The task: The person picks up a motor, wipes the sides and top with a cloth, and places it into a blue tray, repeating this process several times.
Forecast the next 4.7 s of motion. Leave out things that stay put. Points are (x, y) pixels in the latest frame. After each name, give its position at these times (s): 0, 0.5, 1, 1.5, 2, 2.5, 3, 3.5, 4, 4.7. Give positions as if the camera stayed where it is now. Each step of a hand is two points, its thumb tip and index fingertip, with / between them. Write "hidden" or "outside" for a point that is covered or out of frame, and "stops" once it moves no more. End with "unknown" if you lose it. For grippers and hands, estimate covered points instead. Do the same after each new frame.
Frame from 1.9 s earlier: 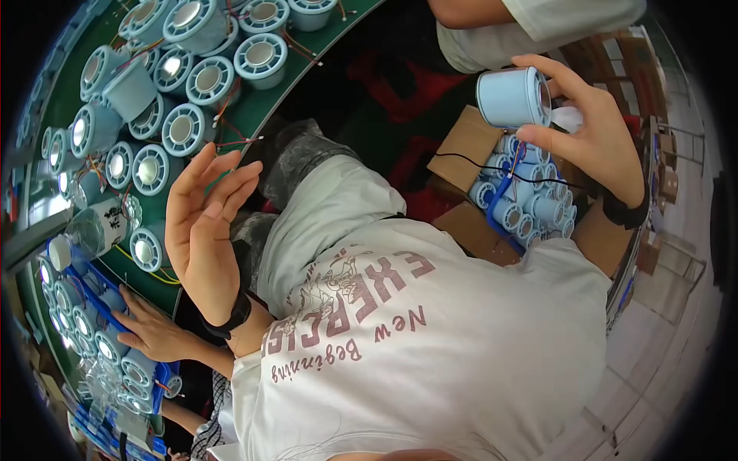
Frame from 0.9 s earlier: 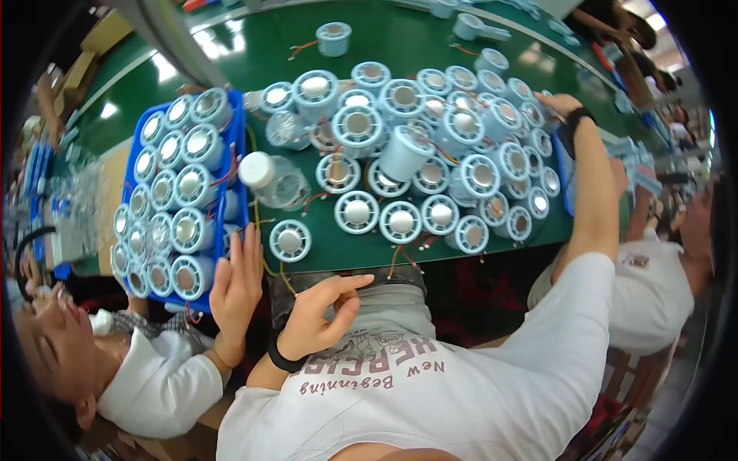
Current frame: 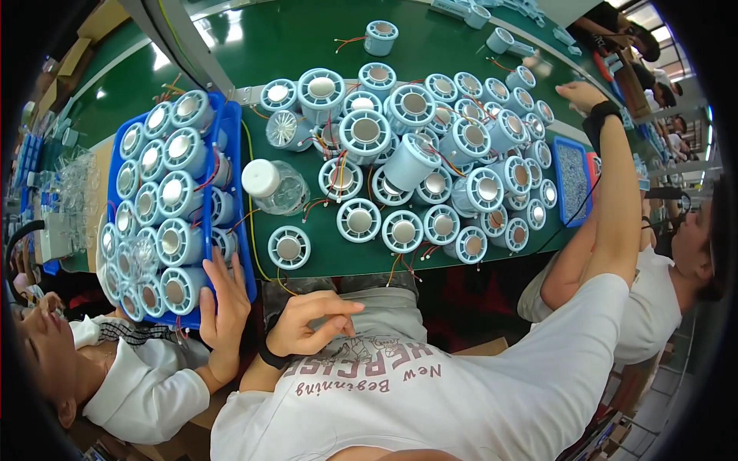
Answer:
light blue cylindrical motor: (521, 78) (535, 86) (577, 162) (445, 304) (485, 283) (561, 137) (550, 137) hidden hidden hidden
light blue cylindrical motor: (381, 37) (381, 37) (381, 37) (381, 37) (381, 37) (381, 37) (381, 37) (511, 56) (567, 88) (450, 267)
small white cloth: hidden hidden (604, 154) (513, 279) (536, 272) hidden hidden hidden hidden (502, 307)
left hand: (343, 318)/(358, 306) (341, 314)/(357, 304) (377, 334)/(403, 302) (433, 333)/(414, 237) (415, 283)/(437, 263) (397, 284)/(420, 271) (398, 285)/(413, 267) (399, 306)/(415, 288) (399, 333)/(426, 312) (431, 351)/(430, 268)
right hand: (555, 88)/(562, 90) (535, 98)/(531, 72) (574, 173)/(562, 107) (492, 317)/(465, 231) (505, 306)/(488, 235) (557, 133)/(568, 145) (556, 111)/(563, 119) (509, 86)/(497, 53) (559, 109)/(549, 61) (480, 343)/(461, 254)

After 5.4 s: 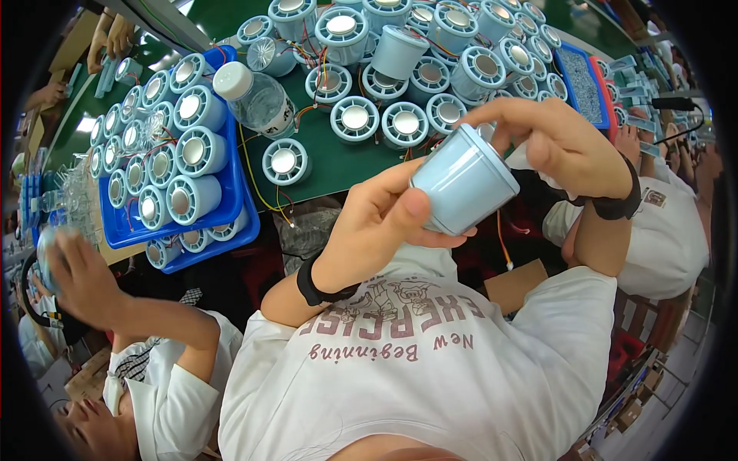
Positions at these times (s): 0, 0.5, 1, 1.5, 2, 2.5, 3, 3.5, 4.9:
light blue cylindrical motor: (465, 181) (595, 42) (563, 54) hidden hidden hidden hidden hidden hidden
light blue cylindrical motor: hidden hidden hidden hidden (134, 54) (134, 54) (175, 15) hidden (420, 179)
small white cloth: (525, 158) hidden hidden hidden outside hidden hidden hidden (391, 230)
left hand: (414, 187)/(456, 159) (427, 195)/(448, 166) (419, 195)/(439, 169) (401, 189)/(416, 170) (364, 211)/(380, 183) (320, 202)/(331, 175) (327, 189)/(337, 167) (351, 225)/(368, 198) (424, 240)/(368, 169)
right hand: (517, 214)/(470, 136) (574, 69)/(583, 40) (552, 75)/(559, 50) outside outside outside (243, 15)/(215, 6) outside (451, 222)/(433, 229)

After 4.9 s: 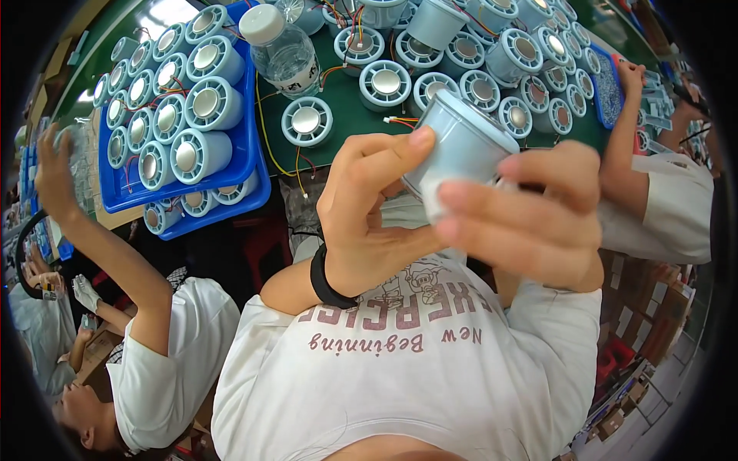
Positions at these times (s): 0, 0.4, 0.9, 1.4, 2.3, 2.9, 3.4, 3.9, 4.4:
light blue cylindrical motor: (459, 150) (424, 158) (340, 176) (368, 171) (340, 210) (348, 175) (351, 158) (344, 159) (361, 163)
small white cloth: (438, 196) (507, 130) (416, 299) (417, 158) (381, 223) (406, 175) (401, 159) (389, 167) (396, 178)
left hand: (461, 214)/(418, 126) (434, 222)/(377, 112) (339, 151)/(366, 127) (384, 148)/(382, 125) (361, 212)/(360, 175) (363, 138)/(387, 132) (368, 138)/(384, 124) (370, 143)/(381, 122) (365, 153)/(384, 126)
right hand: (500, 195)/(490, 198) (514, 138)/(520, 110) (444, 262)/(431, 262) (416, 170)/(407, 152) (369, 229)/(359, 165) (410, 181)/(408, 162) (397, 167)/(404, 126) (374, 177)/(377, 130) (389, 185)/(385, 135)

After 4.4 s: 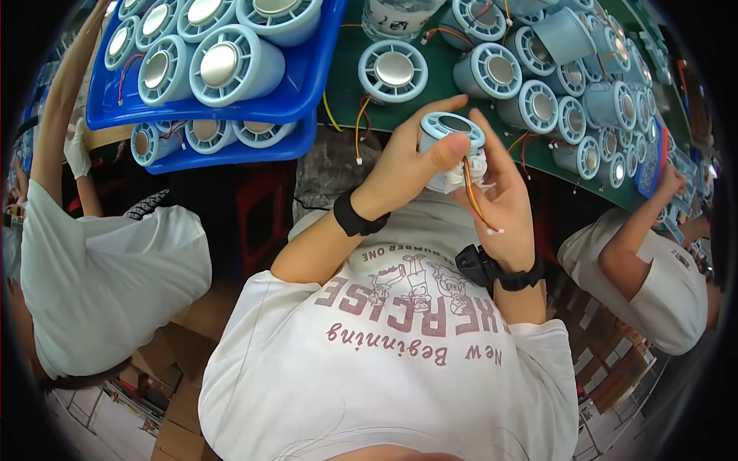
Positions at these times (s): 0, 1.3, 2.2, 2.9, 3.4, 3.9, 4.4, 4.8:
light blue cylindrical motor: (450, 146) (460, 148) (456, 138) (458, 131) (452, 186) (478, 184) (531, 346) (523, 370)
small white cloth: (466, 173) (476, 171) (478, 165) (490, 158) (531, 192) hidden hidden hidden
left hand: (457, 137)/(463, 110) (474, 151)/(476, 129) (473, 137)/(471, 122) (481, 135)/(471, 121) (473, 235)/(466, 161) (458, 228)/(446, 139) (504, 232)/(523, 190) (508, 239)/(524, 218)
right hand: (456, 178)/(467, 121) (462, 174)/(468, 124) (465, 162)/(467, 123) (468, 158)/(470, 129) (522, 200)/(526, 152) (468, 226)/(508, 165) (522, 355)/(539, 348) (522, 365)/(531, 376)

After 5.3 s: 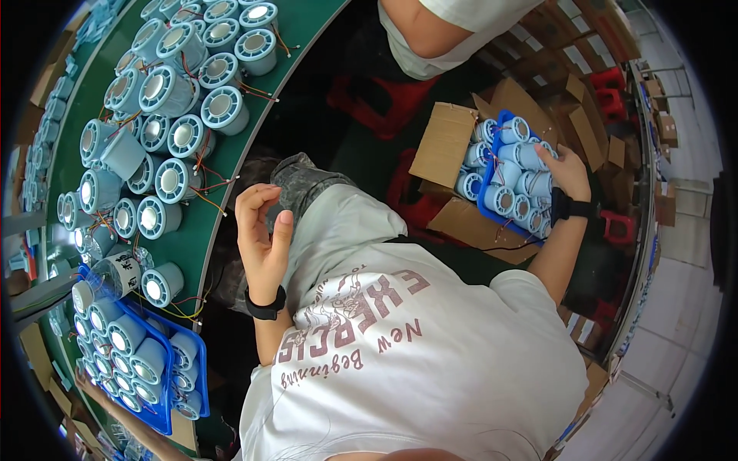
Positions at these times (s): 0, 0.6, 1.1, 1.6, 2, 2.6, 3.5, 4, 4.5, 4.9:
light blue cylindrical motor: hidden outside outside outside hidden (74, 277) (115, 250) (135, 287) (157, 274) (156, 277)
small white cloth: hidden hidden hidden hidden hidden (137, 79) (157, 103) (159, 209) hidden hidden
left hand: (288, 211)/(276, 191) (287, 222)/(279, 207) (260, 255)/(263, 242) (236, 267)/(242, 251) (226, 243)/(142, 213) (130, 261)/(128, 205) (168, 251)/(165, 187) (186, 293)/(152, 313) (186, 286)/(171, 300) (209, 306)/(185, 323)
right hand: (538, 147)/(557, 149) (235, 62)/(217, 29) outside outside (150, 8)/(117, 7) (145, 156)/(137, 135) (239, 155)/(138, 178) (191, 245)/(137, 239) (187, 269)/(154, 251) (88, 135)/(87, 111)

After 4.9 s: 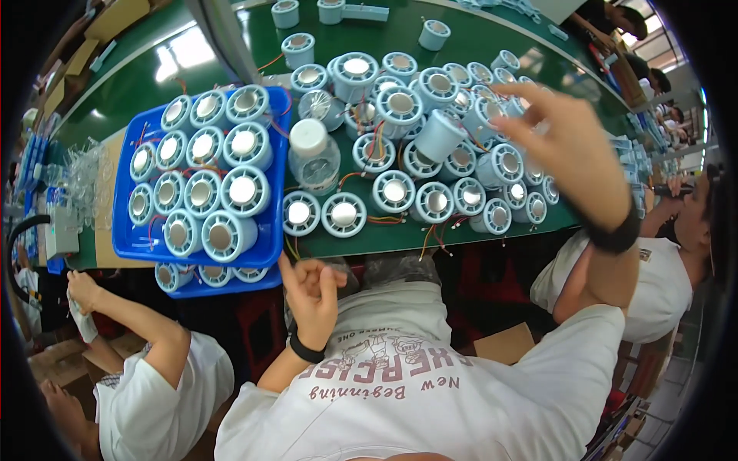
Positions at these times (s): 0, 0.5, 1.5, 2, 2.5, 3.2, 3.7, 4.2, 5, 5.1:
light blue cylindrical motor: (505, 62) (517, 73) (506, 257) (483, 255) (582, 180) hidden hidden hidden hidden hidden
light blue cylindrical motor: (434, 35) (434, 35) (434, 35) (434, 35) (434, 35) (434, 35) (542, 72) (577, 122) (498, 256) (533, 241)
small white cloth: hidden hidden (573, 233) (547, 260) (579, 160) (586, 106) (597, 113) (617, 127) (565, 260) (582, 248)
left hand: (324, 269)/(285, 244) (372, 304)/(381, 307) (480, 263)/(499, 239) (473, 283)/(477, 258) (443, 278)/(459, 266) (440, 284)/(453, 284) (406, 291)/(420, 280) (434, 333)/(465, 315) (481, 242)/(505, 240) (481, 249)/(500, 243)
right hand: (500, 128)/(501, 101) (524, 77)/(519, 54) (548, 295)/(509, 228) (517, 302)/(500, 222) (583, 191)/(590, 164) (567, 97)/(570, 82) (544, 85)/(536, 59) (595, 147)/(580, 93) (537, 301)/(524, 219) (551, 276)/(547, 212)

